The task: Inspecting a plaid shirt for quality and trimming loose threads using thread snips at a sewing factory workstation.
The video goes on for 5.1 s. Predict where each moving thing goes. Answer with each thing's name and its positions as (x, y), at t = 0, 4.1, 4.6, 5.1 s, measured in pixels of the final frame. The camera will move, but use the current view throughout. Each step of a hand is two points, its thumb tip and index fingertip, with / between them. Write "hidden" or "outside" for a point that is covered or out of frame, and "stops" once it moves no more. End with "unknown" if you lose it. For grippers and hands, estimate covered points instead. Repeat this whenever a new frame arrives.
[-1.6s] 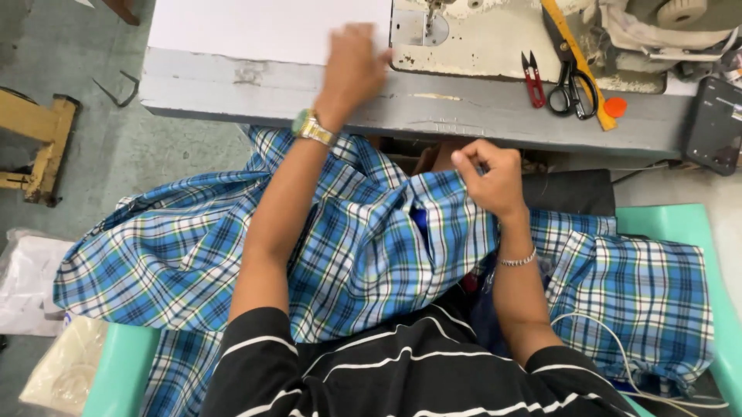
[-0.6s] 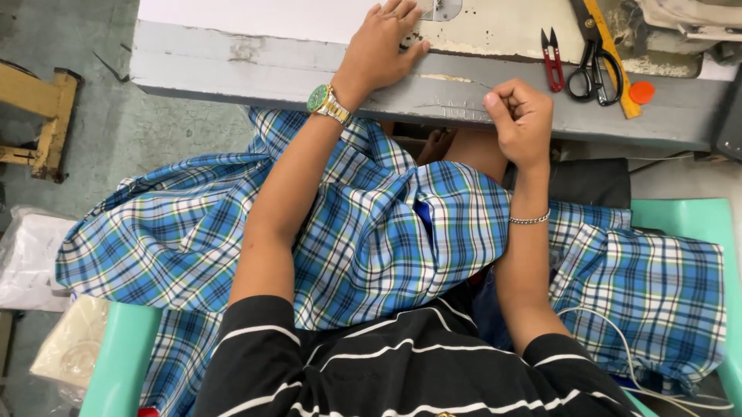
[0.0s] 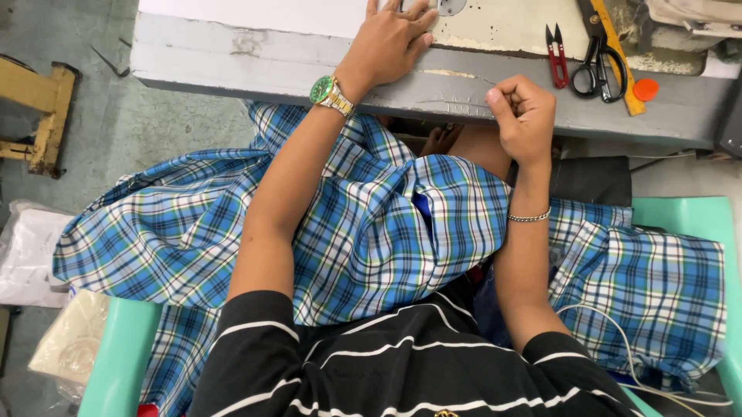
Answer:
right hand: (491, 89)/(491, 105) (494, 106)/(491, 119) (496, 103)/(493, 117) (490, 106)/(490, 122)

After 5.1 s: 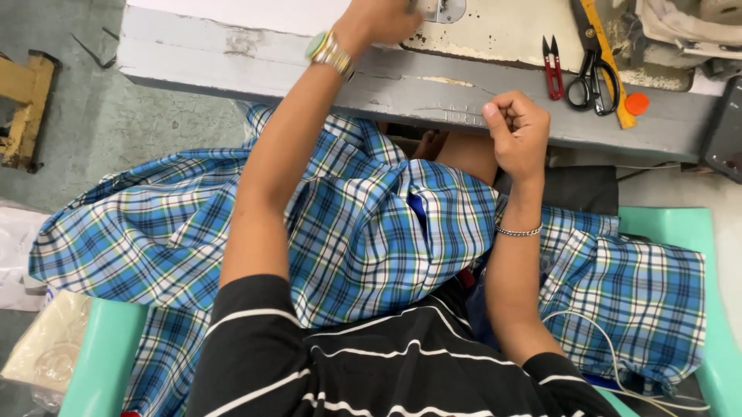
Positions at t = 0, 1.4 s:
blue plaid shirt: (325, 226) (308, 266)
left hand: (419, 12)/(403, 24) (394, 252)/(411, 261)
right hand: (487, 103)/(487, 119) (464, 306)/(442, 292)

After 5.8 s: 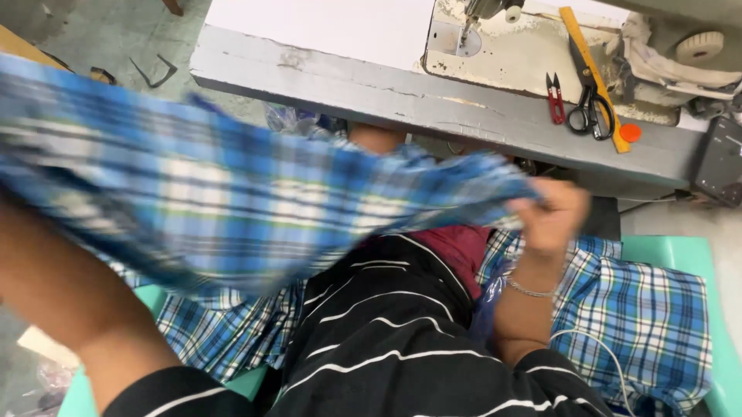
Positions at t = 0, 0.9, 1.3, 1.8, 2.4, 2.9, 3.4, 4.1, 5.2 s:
blue plaid shirt: (255, 191) (370, 233) (371, 228) (378, 235) (376, 240) (376, 241) (375, 240) (375, 241) (361, 175)
right hand: (500, 208)/(504, 197) (576, 218)/(590, 192) (497, 222)/(498, 201) (509, 234)/(511, 205) (519, 252)/(510, 217) (501, 251)/(508, 238) (505, 245)/(502, 225) (513, 241)/(530, 229) (493, 174)/(498, 175)

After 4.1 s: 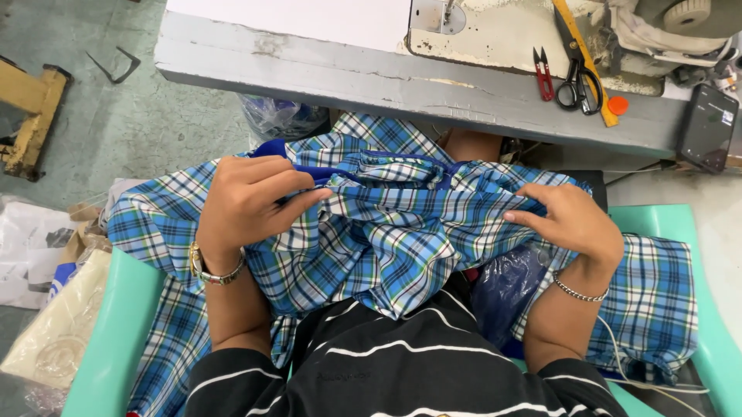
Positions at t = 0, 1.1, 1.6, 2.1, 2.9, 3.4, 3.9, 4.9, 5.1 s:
blue plaid shirt: (365, 229) (346, 160) (364, 147) (393, 181) (424, 198) (426, 185) (422, 177) (389, 179) (381, 182)
left hand: (329, 196)/(304, 195) (290, 23)/(277, 35) unknown
right hand: (505, 218)/(522, 204) (486, 150)/(491, 151) (602, 115)/(610, 108) (540, 190)/(569, 151) (530, 220)/(528, 214) (534, 189)/(533, 208) (519, 170)/(515, 178) (512, 175)/(515, 180) (491, 186)/(496, 186)

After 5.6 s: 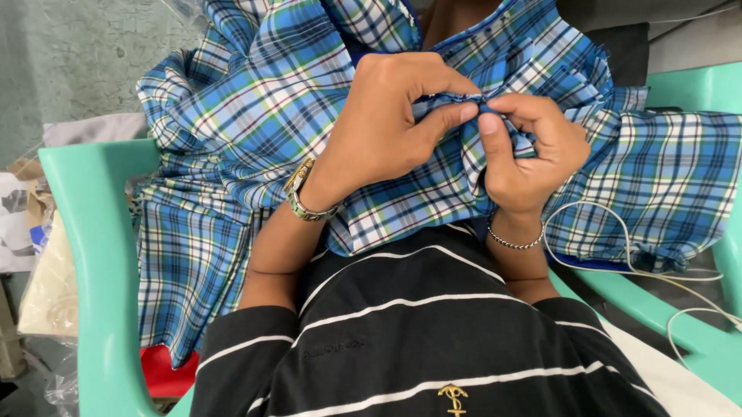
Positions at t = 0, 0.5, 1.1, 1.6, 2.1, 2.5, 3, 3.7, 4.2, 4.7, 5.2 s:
blue plaid shirt: (325, 127) (320, 130) (314, 136) (314, 137) (314, 137) (305, 141) (392, 176) (390, 185) (380, 157) (369, 151) (374, 145)
left hand: (478, 106)/(482, 100) (466, 119)/(466, 109) (455, 129)/(458, 126) (455, 142)/(459, 138) (450, 131)/(456, 133) (435, 128)/(436, 134) (452, 104)/(472, 116) (455, 138)/(465, 134) (416, 98)/(416, 104) (406, 79)/(397, 88) (408, 83)/(402, 95)
right hand: (488, 110)/(491, 103) (474, 115)/(480, 111) (472, 128)/(475, 121) (467, 136)/(470, 125) (465, 131)/(470, 122) (484, 155)/(512, 101) (534, 179)/(563, 174) (588, 151)/(593, 148) outside outside (542, 125)/(544, 118)

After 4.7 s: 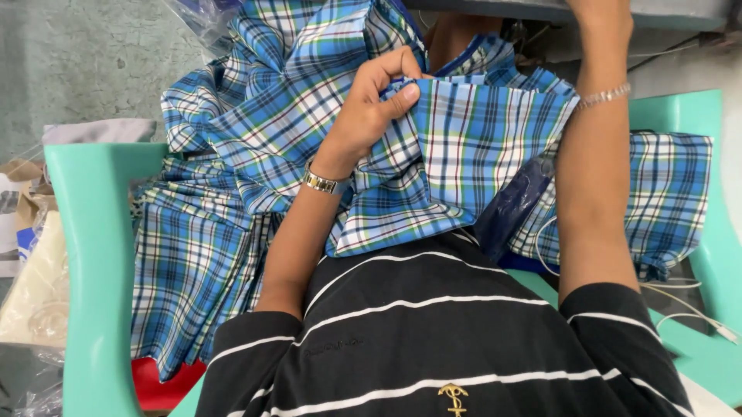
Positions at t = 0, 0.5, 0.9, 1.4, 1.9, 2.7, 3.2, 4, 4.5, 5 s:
red thread snips: hidden (549, 125) (519, 110) (510, 111) (504, 103) (505, 108) (500, 111) (502, 113) (500, 113) hidden
left hand: (420, 85)/(409, 96) (421, 89)/(412, 103) (418, 92)/(410, 104) (415, 91)/(407, 104) (413, 97)/(407, 106) (414, 104)/(403, 112) (413, 107)/(403, 112) (412, 110)/(400, 116) (410, 109)/(400, 117) (420, 99)/(414, 110)
right hand: outside/(595, 19) (537, 130)/(536, 128) (508, 114)/(511, 121) (498, 114)/(503, 119) (509, 102)/(498, 122) (492, 123)/(498, 110) (488, 123)/(492, 115) (491, 120)/(495, 120) (489, 119)/(495, 125) (560, 2)/(566, 18)

